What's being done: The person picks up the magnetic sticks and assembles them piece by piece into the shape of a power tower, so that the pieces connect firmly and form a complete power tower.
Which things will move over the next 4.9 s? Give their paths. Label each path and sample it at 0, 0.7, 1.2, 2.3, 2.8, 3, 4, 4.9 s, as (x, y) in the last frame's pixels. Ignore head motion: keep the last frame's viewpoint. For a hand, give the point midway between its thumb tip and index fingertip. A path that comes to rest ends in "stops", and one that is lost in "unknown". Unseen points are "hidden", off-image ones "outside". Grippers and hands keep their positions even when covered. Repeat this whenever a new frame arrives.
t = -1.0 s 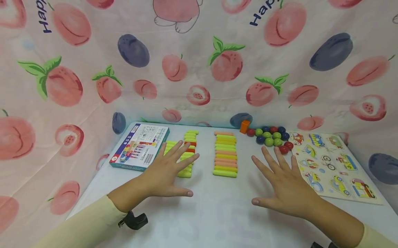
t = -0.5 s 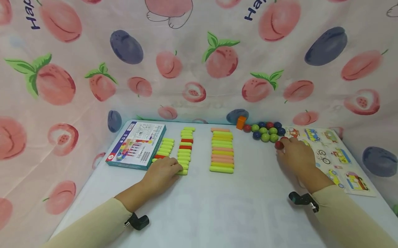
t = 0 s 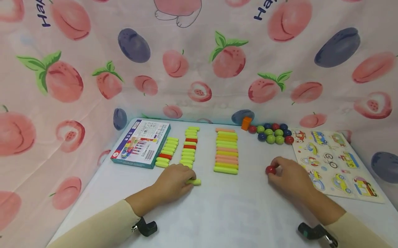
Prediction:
red magnetic ball: (271, 170) (232, 193) hidden hidden (216, 198) (220, 204) (230, 219) (230, 219)
green magnetic ball: (280, 140) (280, 140) (280, 140) (250, 185) (242, 195) (241, 190) (232, 189) (232, 190)
short lime magnetic stick: (194, 182) (219, 195) (231, 224) (227, 197) (228, 196) (231, 197) (231, 203) (231, 203)
short lime magnetic stick: (187, 166) (187, 166) (187, 166) (187, 166) (187, 166) (187, 166) (187, 167) (220, 190)
left hand: (197, 184) (221, 196) (231, 218) (230, 199) (225, 198) (218, 205) (187, 170) (222, 189)
right hand: (269, 171) (231, 193) (246, 167) (248, 182) (240, 194) (241, 190) (234, 187) (233, 189)

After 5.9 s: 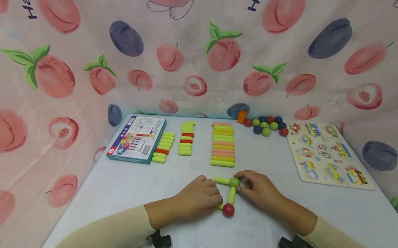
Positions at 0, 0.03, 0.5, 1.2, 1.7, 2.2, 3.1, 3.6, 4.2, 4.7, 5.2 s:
red magnetic ball: (229, 210) (229, 210) (215, 205) (205, 181) (205, 180) (209, 180) (210, 172) (214, 174) (223, 175) stops
green magnetic ball: (234, 183) (235, 183) (237, 194) (214, 206) (213, 206) (210, 208) (203, 200) (199, 195) (207, 195) stops
green magnetic ball: (266, 132) (266, 132) (266, 132) (266, 132) (265, 132) (239, 179) (227, 192) (226, 198) (235, 199) stops
short lime magnetic stick: (232, 196) (232, 195) (225, 200) (208, 193) (208, 195) (209, 196) (207, 189) (206, 184) (215, 184) stops
short lime magnetic stick: (222, 180) (222, 181) (229, 183) (225, 200) (225, 201) (224, 207) (215, 194) (213, 197) (221, 197) stops
short lime magnetic stick: (220, 206) (220, 206) (218, 194) (215, 179) (215, 179) (219, 181) (218, 183) (220, 186) (228, 187) stops
short lime magnetic stick: (185, 153) (185, 153) (185, 153) (185, 153) (185, 153) (185, 153) (185, 153) (185, 153) (185, 153) (185, 156) (224, 167)
left hand: (219, 203) (220, 204) (218, 209) (210, 181) (212, 179) (218, 181) (216, 195) (203, 194) (183, 158) (189, 158) (222, 168)
right hand: (235, 183) (235, 183) (236, 195) (262, 139) (267, 133) (241, 176) (228, 193) (228, 199) (235, 201) stops

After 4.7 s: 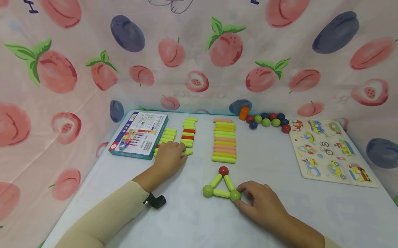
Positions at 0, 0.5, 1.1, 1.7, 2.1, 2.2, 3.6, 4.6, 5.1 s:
red magnetic ball: (223, 171) (223, 171) (212, 183) (209, 189) (209, 189) (209, 189) (209, 189) (239, 197) (239, 197)
green magnetic ball: (208, 191) (208, 191) (231, 205) (235, 197) (236, 196) (235, 196) (227, 173) stops
green magnetic ball: (235, 196) (235, 196) (235, 177) (226, 170) stops
short lime magnetic stick: (216, 180) (216, 180) (221, 193) (228, 186) stops
short lime magnetic stick: (221, 194) (221, 194) (234, 190) (227, 180) stops
short lime magnetic stick: (229, 183) (229, 183) (224, 180) stops
short lime magnetic stick: (187, 152) (225, 163) (209, 178) (207, 183) stops
short lime magnetic stick: (187, 145) (187, 145) (187, 145) (189, 146) (190, 146) (200, 150) (211, 189) stops
short lime magnetic stick: (187, 141) (187, 141) (187, 141) (187, 141) (187, 141) (187, 141) (187, 141) (227, 165) (225, 166)
left hand: (191, 155) (223, 165) (214, 182) (194, 154) (196, 150) (203, 152) (207, 183) (224, 164) (225, 170)
right hand: (236, 197) (236, 197) (237, 177) (236, 187) (234, 198) (234, 197) (243, 180) (238, 199) (238, 198)

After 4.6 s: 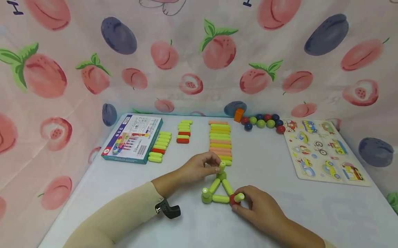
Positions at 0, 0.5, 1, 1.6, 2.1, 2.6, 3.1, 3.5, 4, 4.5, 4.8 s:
red magnetic ball: (234, 200) (234, 200) (234, 181) (236, 184) (236, 184) (236, 184) (236, 184) (229, 177) (226, 178) stops
green magnetic ball: (221, 176) (220, 176) (209, 182) (209, 183) (211, 180) (213, 180) (212, 180) (208, 190) (208, 198) stops
green magnetic ball: (207, 198) (207, 198) (223, 208) (222, 207) (222, 207) (222, 207) (222, 207) (233, 206) stops
dark blue magnetic ball: (248, 127) (248, 127) (248, 127) (248, 126) (227, 144) (213, 165) (213, 165) (208, 178) (208, 184) stops
red magnetic ball: (280, 130) (280, 130) (280, 130) (280, 130) (280, 130) (280, 130) (280, 130) (280, 130) (263, 140) (245, 151) (233, 158)
short lime magnetic stick: (228, 187) (228, 187) (221, 183) (223, 182) (223, 182) (223, 182) (223, 182) (218, 184) (217, 187) stops
short lime magnetic stick: (215, 186) (215, 186) (215, 194) (216, 192) (216, 192) (216, 192) (216, 192) (220, 199) (222, 202) stops
short lime magnetic stick: (221, 199) (221, 199) (228, 194) (229, 194) stops
short lime magnetic stick: (239, 198) (239, 198) (237, 175) (240, 178) (240, 178) (240, 178) (240, 178) (231, 170) (228, 171) stops
short lime magnetic stick: (206, 193) (206, 193) (225, 204) (223, 203) (223, 203) (223, 203) (223, 203) (237, 202) stops
short lime magnetic stick: (222, 167) (220, 169) (209, 174) (209, 175) (211, 172) (213, 173) (212, 174) (208, 186) (208, 193) stops
left hand: (220, 166) (220, 172) (209, 178) (210, 178) (212, 176) (214, 176) (212, 178) (210, 192) (205, 172) (230, 170) (228, 171)
right hand: (234, 202) (234, 200) (235, 181) (248, 126) (230, 142) (217, 163) (242, 182) (233, 178) unknown

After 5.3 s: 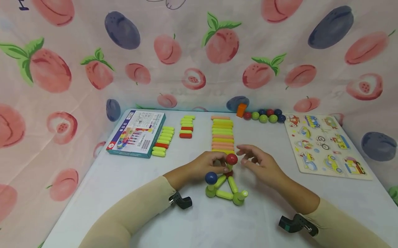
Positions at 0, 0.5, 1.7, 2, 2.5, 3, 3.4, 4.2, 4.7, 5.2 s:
red magnetic ball: (228, 172) (224, 173) (210, 195) (210, 195) (209, 195) (206, 190) stops
green magnetic ball: (211, 192) (209, 193) (239, 198) (239, 198) (239, 198) (239, 198) (239, 198) (236, 194) stops
green magnetic ball: (238, 199) (237, 198) (221, 170) stops
dark blue magnetic ball: (211, 178) (208, 180) (238, 186) stops
red magnetic ball: (231, 159) (227, 160) (205, 179) stops
green magnetic ball: (263, 118) (263, 118) (263, 119) (262, 119) (228, 152) (224, 155) stops
short lime magnetic stick: (220, 181) (217, 183) (221, 192) stops
short lime magnetic stick: (225, 195) (223, 196) (227, 181) stops
short lime magnetic stick: (233, 185) (230, 184) (215, 179) stops
short lime magnetic stick: (229, 167) (225, 168) (206, 187) stops
short lime magnetic stick: (243, 196) (241, 193) (223, 164) stops
short red magnetic stick: (185, 136) (185, 136) (185, 136) (185, 136) (185, 136) (185, 136) (186, 135) (190, 138) (199, 157) (189, 142)
left hand: (232, 168) (225, 172) (215, 196) (215, 197) (214, 196) (205, 188) (190, 142) (194, 141) (201, 159) (191, 144)
right hand: (240, 160) (237, 199) (262, 118) (263, 119) (231, 149) (241, 157) (245, 193) (236, 196) (238, 189) (230, 157)

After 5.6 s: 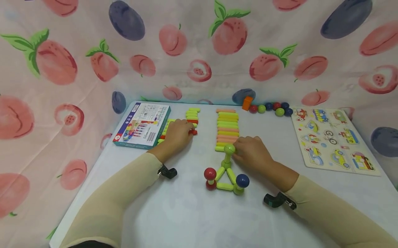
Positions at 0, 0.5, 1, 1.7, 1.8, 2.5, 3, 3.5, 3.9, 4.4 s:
short red magnetic stick: (193, 132) (199, 131) (222, 139) (227, 146) (228, 149) (237, 165) (236, 169) (235, 165) stops
long lime magnetic stick: (226, 149) (239, 159) (237, 169) (235, 168) (235, 169) (232, 175) (232, 175) (232, 175) (232, 175) (229, 173)
left hand: (195, 133) (203, 133) (223, 140) (229, 146) (230, 149) (239, 167) (238, 171) (236, 166) (232, 152) (229, 153)
right hand: (234, 154) (245, 163) (238, 175) (237, 175) (237, 176) (245, 172) (244, 183) (242, 181) (242, 182) (237, 189)

